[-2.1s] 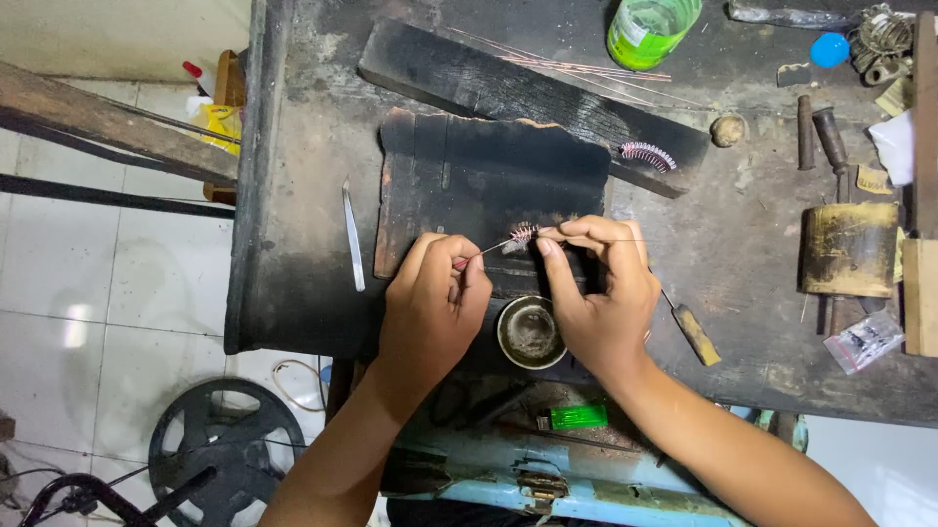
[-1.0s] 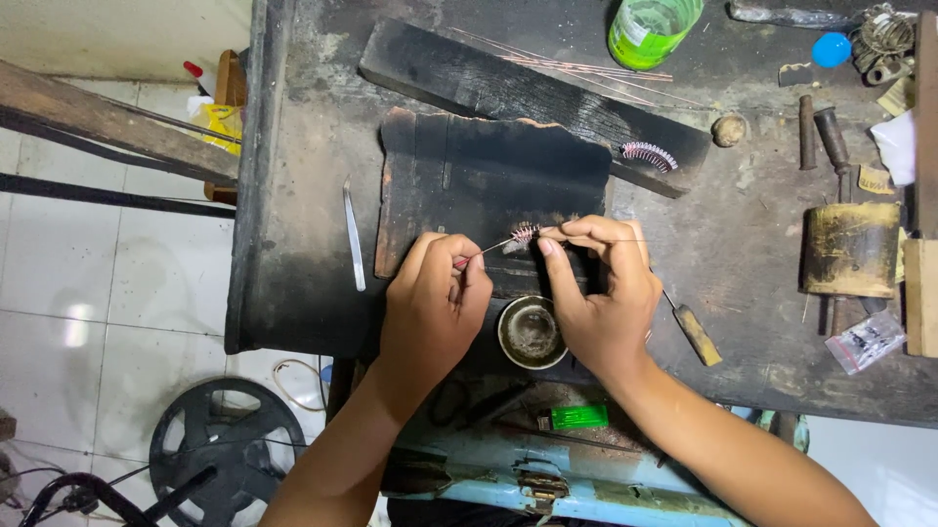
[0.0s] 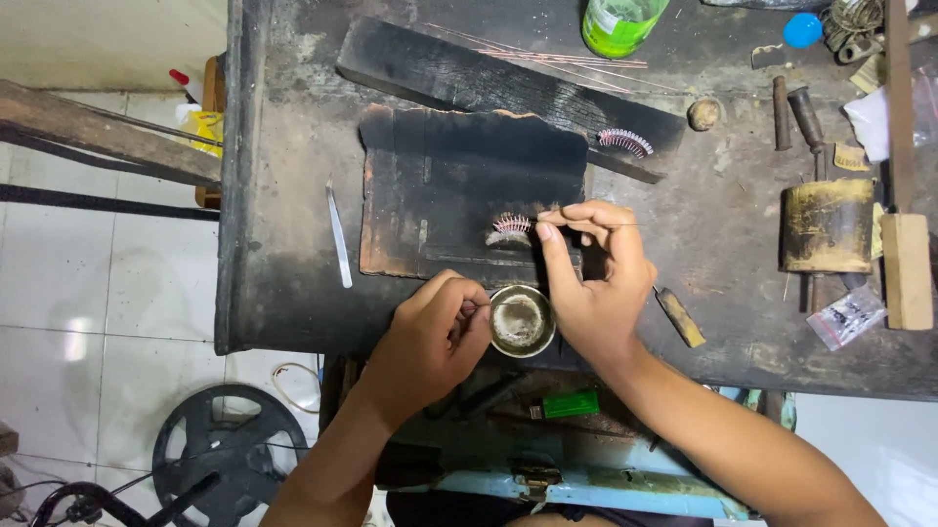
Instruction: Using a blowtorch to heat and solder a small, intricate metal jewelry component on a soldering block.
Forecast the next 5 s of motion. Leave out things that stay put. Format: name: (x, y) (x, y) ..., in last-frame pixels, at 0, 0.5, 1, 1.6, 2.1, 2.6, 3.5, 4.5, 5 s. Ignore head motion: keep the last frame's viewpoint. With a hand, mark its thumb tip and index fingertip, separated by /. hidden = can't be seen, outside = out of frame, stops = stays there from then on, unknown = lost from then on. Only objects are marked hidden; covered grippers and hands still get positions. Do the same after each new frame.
thin applicator with red handle: (481, 306) (480, 302) (463, 245) stops
left hand: (488, 307)/(485, 315) (485, 301)/(485, 308) (451, 243)/(459, 251) stops
right hand: (541, 220)/(563, 217) (538, 221)/(560, 218) (533, 221)/(551, 220) (525, 229)/(541, 225) stops

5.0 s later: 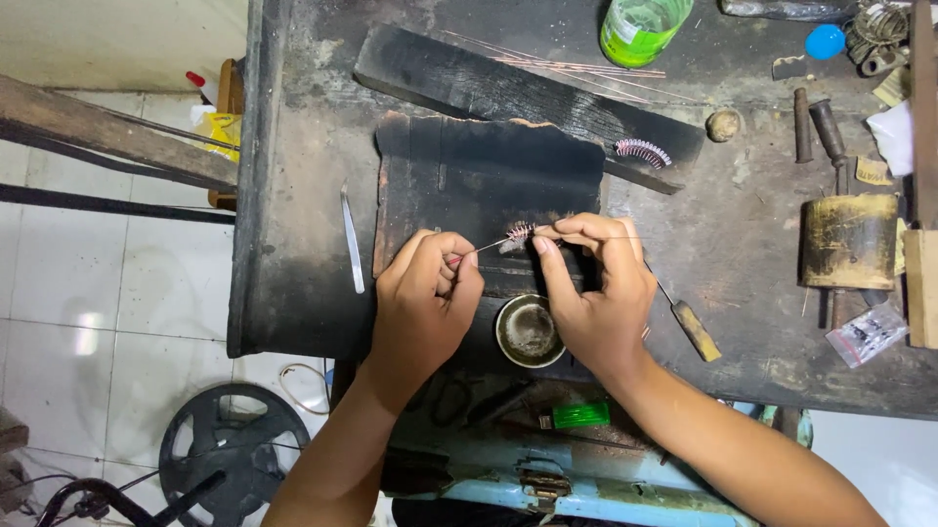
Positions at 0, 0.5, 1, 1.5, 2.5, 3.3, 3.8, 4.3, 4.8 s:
thin applicator with red handle: (476, 250) (476, 251) (476, 251) (476, 251) (473, 252) (476, 252) (476, 253) (476, 254) (492, 284)
thin metal wire: (591, 236) (590, 236) (590, 236) (590, 235) (595, 236) (590, 238) (590, 237) (599, 239) (664, 220)
left hand: (463, 249)/(472, 258) (463, 249)/(471, 257) (463, 249)/(471, 257) (465, 248)/(472, 256) (459, 254)/(467, 257) (464, 252)/(472, 258) (465, 252)/(472, 260) (464, 254)/(472, 259) (485, 299)/(489, 308)
right hand: (541, 237)/(556, 236) (541, 236)/(557, 235) (540, 236)/(555, 234) (541, 236)/(557, 235) (543, 236)/(561, 236) (540, 237)/(554, 238) (540, 236)/(555, 237) (549, 235)/(567, 237) (624, 215)/(661, 212)

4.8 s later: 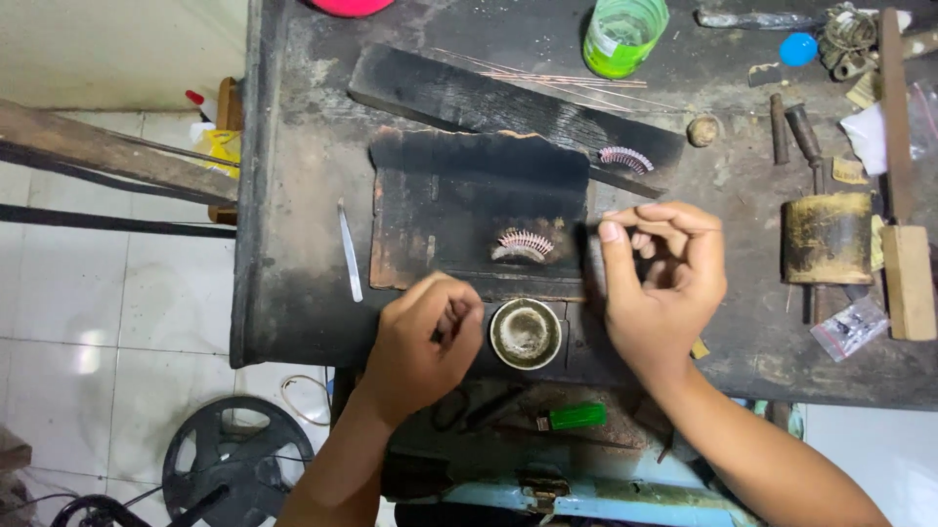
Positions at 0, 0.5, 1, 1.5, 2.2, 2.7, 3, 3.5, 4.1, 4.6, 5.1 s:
thin applicator with red handle: (484, 288) (499, 316) (502, 317) (476, 268) (470, 254) stops
thin metal wire: (645, 222) (669, 230) (653, 233) (599, 246) (582, 256) stops
left hand: (477, 303)/(481, 312) (493, 318)/(493, 325) (499, 317)/(499, 326) (463, 268)/(470, 273) (458, 257)/(463, 256) stops
right hand: (608, 219)/(642, 215) (626, 228)/(662, 220) (610, 233)/(645, 222) (556, 244)/(577, 244) (531, 246)/(544, 246) stops

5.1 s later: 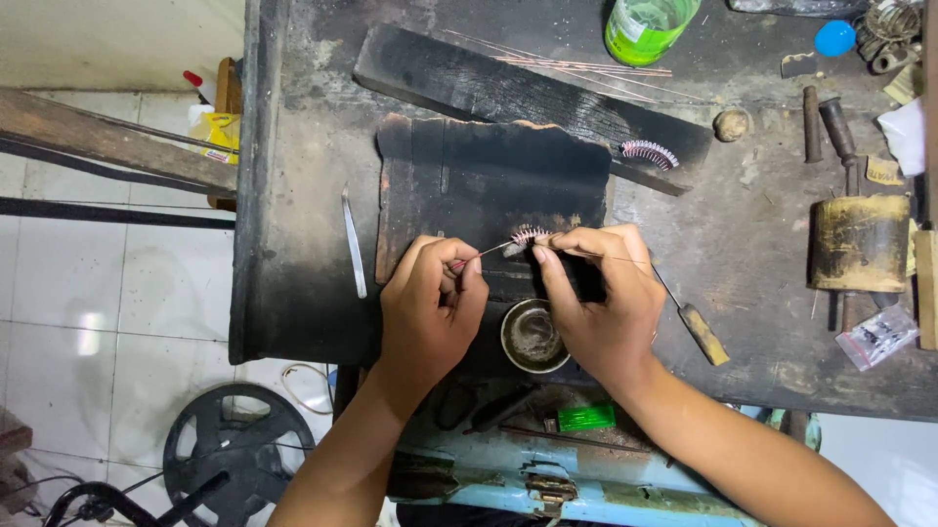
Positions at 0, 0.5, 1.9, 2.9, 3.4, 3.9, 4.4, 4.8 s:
thin applicator with red handle: (481, 253) (480, 254) (477, 252) (478, 254) (480, 258) (520, 332) (538, 330) (553, 351)
thin metal wire: (598, 256) (598, 256) (602, 255) (601, 254) (628, 242) (803, 283) (798, 346) hidden
small round bowl: (536, 335) (536, 335) (536, 335) (536, 335) (536, 335) (536, 335) (536, 335) (551, 348)
left hand: (469, 257)/(474, 257) (469, 257)/(476, 258) (462, 256)/(472, 257) (467, 255)/(476, 259) (467, 259)/(477, 262) (516, 339)/(517, 340) (567, 375)/(526, 309) (588, 383)/(556, 319)
right hand: (545, 243)/(559, 246) (546, 242)/(560, 246) (552, 243)/(566, 247) (549, 242)/(563, 245) (590, 234)/(611, 241) (815, 280)/(891, 257) (801, 342)/(845, 292) (820, 353)/(852, 316)

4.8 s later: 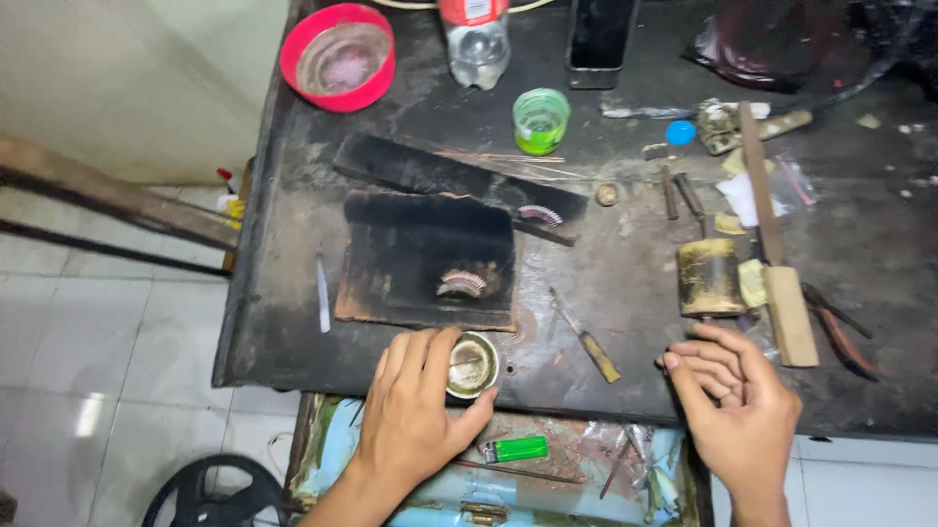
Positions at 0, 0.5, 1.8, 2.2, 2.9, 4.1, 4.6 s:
thin applicator with red handle: (463, 363) hidden (615, 272) stops
small round bowl: (467, 365) (626, 289) stops
light blue workbench drawer: (501, 468) (501, 468) (502, 468) (502, 468) (501, 442) stops
left hand: (490, 388)/(461, 334) (637, 323)/(624, 278) unknown
right hand: (673, 360)/(696, 330) (688, 436)/(688, 437) (475, 514)/(481, 502) (475, 507)/(475, 494) (548, 220)/(589, 116) (505, 411)/(496, 359) outside

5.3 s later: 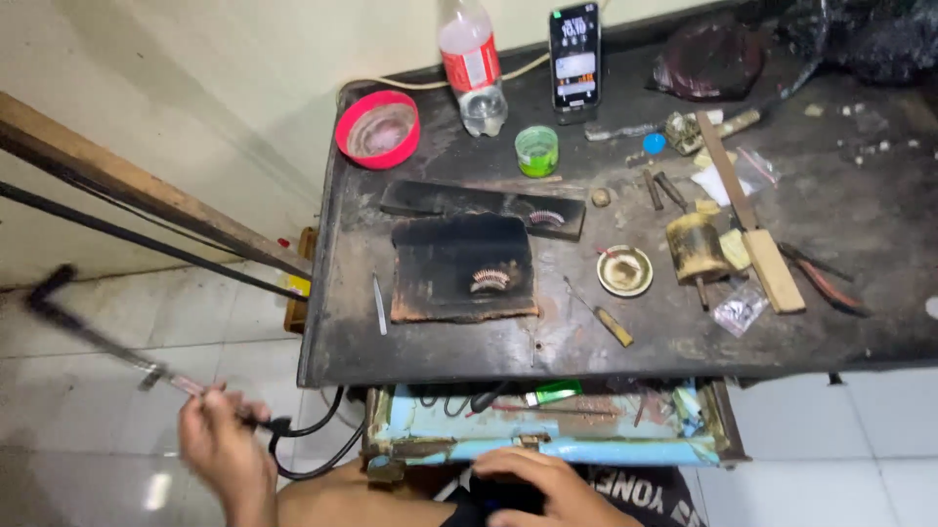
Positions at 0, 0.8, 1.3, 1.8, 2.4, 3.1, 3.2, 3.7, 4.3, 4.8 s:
green lighter: (553, 392) (553, 392) (553, 392) (553, 392) (525, 415) (509, 342) (516, 336) (508, 346) (455, 410) (455, 410)
blowtorch with hose: (144, 366) (481, 423) (605, 409) (603, 403) (584, 404) (544, 405) (544, 406) (529, 412) (474, 407) (461, 396)
left hand: (214, 396)/(221, 388) (458, 426)/(485, 411) (538, 407)/(538, 403) (507, 404)/(512, 407) (530, 422)/(519, 415) (498, 310)/(515, 341) (498, 310)/(528, 324) (510, 326)/(507, 356) (475, 446)/(469, 418) (465, 441)/(455, 418)
right hand: (487, 511)/(470, 469) (490, 452)/(474, 448) (571, 459)/(555, 469) (563, 451)/(552, 462) (552, 465)/(539, 452) (534, 488)/(558, 416) (535, 493)/(559, 419) (516, 489)/(539, 411) (481, 482)/(484, 409) (589, 419)/(578, 382)

